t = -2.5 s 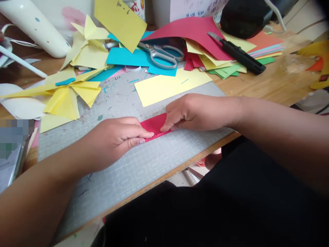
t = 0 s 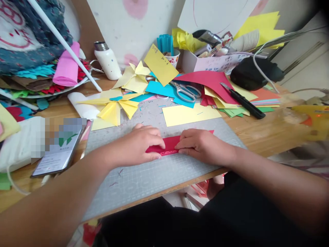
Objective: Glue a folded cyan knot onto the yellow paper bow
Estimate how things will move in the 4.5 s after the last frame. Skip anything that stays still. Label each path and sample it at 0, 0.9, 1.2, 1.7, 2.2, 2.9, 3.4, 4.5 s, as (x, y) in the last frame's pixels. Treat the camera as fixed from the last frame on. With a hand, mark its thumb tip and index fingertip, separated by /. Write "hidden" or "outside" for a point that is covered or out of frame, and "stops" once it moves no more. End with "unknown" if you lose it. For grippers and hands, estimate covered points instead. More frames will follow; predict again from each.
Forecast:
left hand: (161, 154)/(162, 151) (167, 158)/(176, 158) (168, 157)/(176, 161) (168, 159)/(176, 158) (166, 155)/(176, 160) (164, 155)/(173, 153) (164, 154)/(175, 156) (150, 158)/(165, 142)
right hand: (180, 151)/(178, 153) (182, 154)/(178, 158) (181, 153)/(178, 157) (181, 150)/(179, 156) (182, 152)/(182, 158) (182, 152)/(182, 154) (183, 150)/(187, 151) (198, 146)/(199, 142)

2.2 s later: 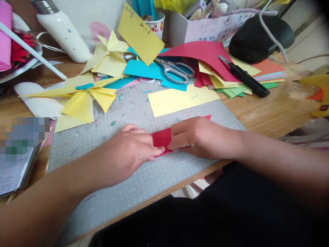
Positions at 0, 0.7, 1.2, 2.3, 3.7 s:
pleated red paper strip: (161, 139) (163, 138) (162, 138) (160, 141) (147, 149)
left hand: (154, 154)/(167, 158) (152, 154)/(164, 149) (152, 153)/(166, 153) (136, 160)/(154, 138) (139, 155)/(144, 152)
right hand: (174, 148)/(175, 154) (173, 148)/(174, 151) (175, 145)/(180, 147) (193, 137)/(195, 133) (160, 153)/(159, 161)

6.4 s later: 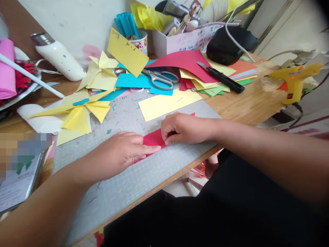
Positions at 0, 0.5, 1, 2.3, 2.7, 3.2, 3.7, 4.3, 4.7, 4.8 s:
pleated red paper strip: (153, 140) (160, 136) (163, 135) (162, 131) (164, 131) (165, 132) (148, 119) (150, 121) (169, 131) (171, 130)
left hand: (144, 154)/(160, 152) (140, 154)/(158, 150) (153, 158)/(159, 143) (166, 144)/(176, 139) (165, 142)/(179, 139) (166, 143)/(179, 138) (153, 127)/(152, 124) (135, 132)/(119, 114) (162, 132)/(166, 135) (166, 131)/(167, 135)
right hand: (167, 143)/(168, 145) (181, 130)/(185, 126) (194, 121)/(187, 122) (178, 133)/(184, 132) (189, 129)/(180, 133) (208, 128)/(196, 131) (209, 116)/(199, 116) (172, 126)/(164, 120) (180, 127)/(186, 134) (182, 126)/(190, 136)

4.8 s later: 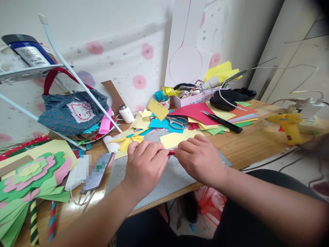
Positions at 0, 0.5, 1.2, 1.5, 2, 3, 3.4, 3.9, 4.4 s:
pleated red paper strip: (171, 153) (168, 158) (169, 159) (173, 162) stops
left hand: (167, 152)/(168, 154) (164, 157)/(160, 159) (158, 167)/(156, 167) (171, 172)/(167, 176) (167, 169)/(169, 174) (162, 168)/(172, 168) (163, 169)/(171, 170) (166, 171)/(168, 174) (163, 172)/(172, 170)
right hand: (177, 152)/(182, 158) (178, 155)/(182, 161) (180, 158)/(179, 160) (178, 167)/(179, 169) (180, 164)/(179, 169) (182, 161)/(177, 168) (183, 162)/(177, 170) (185, 164)/(178, 171) (187, 161)/(177, 168)

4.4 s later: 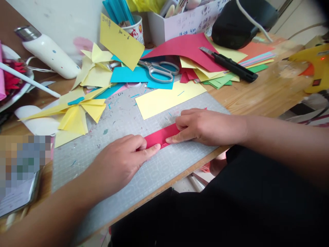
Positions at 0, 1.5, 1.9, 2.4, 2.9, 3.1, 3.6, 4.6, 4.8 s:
pleated red paper strip: (160, 137) (162, 136) (165, 135) (163, 137) (165, 139) (160, 141) (119, 109) (160, 147) (158, 145)
left hand: (148, 156)/(161, 148) (152, 155)/(162, 151) (150, 155)/(162, 153) (144, 158)/(162, 153) (149, 161)/(162, 154) (149, 157)/(153, 154) (132, 155)/(101, 145) (146, 159)/(153, 163) (144, 161)/(148, 167)
right hand: (183, 133)/(169, 143) (183, 134)/(170, 144) (183, 133)/(179, 135) (189, 131)/(194, 118) (191, 133)/(185, 128) (170, 150)/(165, 149) (129, 123)/(130, 117) (170, 150)/(171, 151) (170, 150)/(170, 153)

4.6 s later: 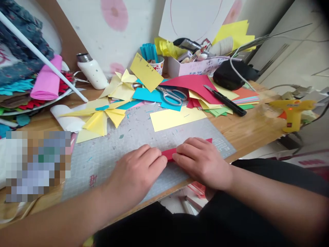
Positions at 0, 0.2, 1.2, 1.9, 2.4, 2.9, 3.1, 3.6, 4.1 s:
pleated red paper strip: (169, 154) (168, 153) (164, 150) (165, 151) (164, 151) (162, 151) (158, 156) (157, 158) (156, 155)
left hand: (156, 162)/(160, 168) (155, 163)/(156, 170) (157, 164)/(165, 160) (153, 159)/(166, 155) (157, 163)/(159, 164) (147, 161)/(164, 161) (141, 168)/(156, 167) (135, 169)/(148, 167) (133, 166)/(151, 165)
right hand: (177, 157)/(176, 160) (178, 158)/(176, 160) (176, 153)/(169, 159) (179, 150)/(171, 157) (179, 152)/(171, 157) (178, 151)/(170, 156) (178, 151)/(173, 159) (176, 154)/(173, 161) (177, 153)/(171, 156)

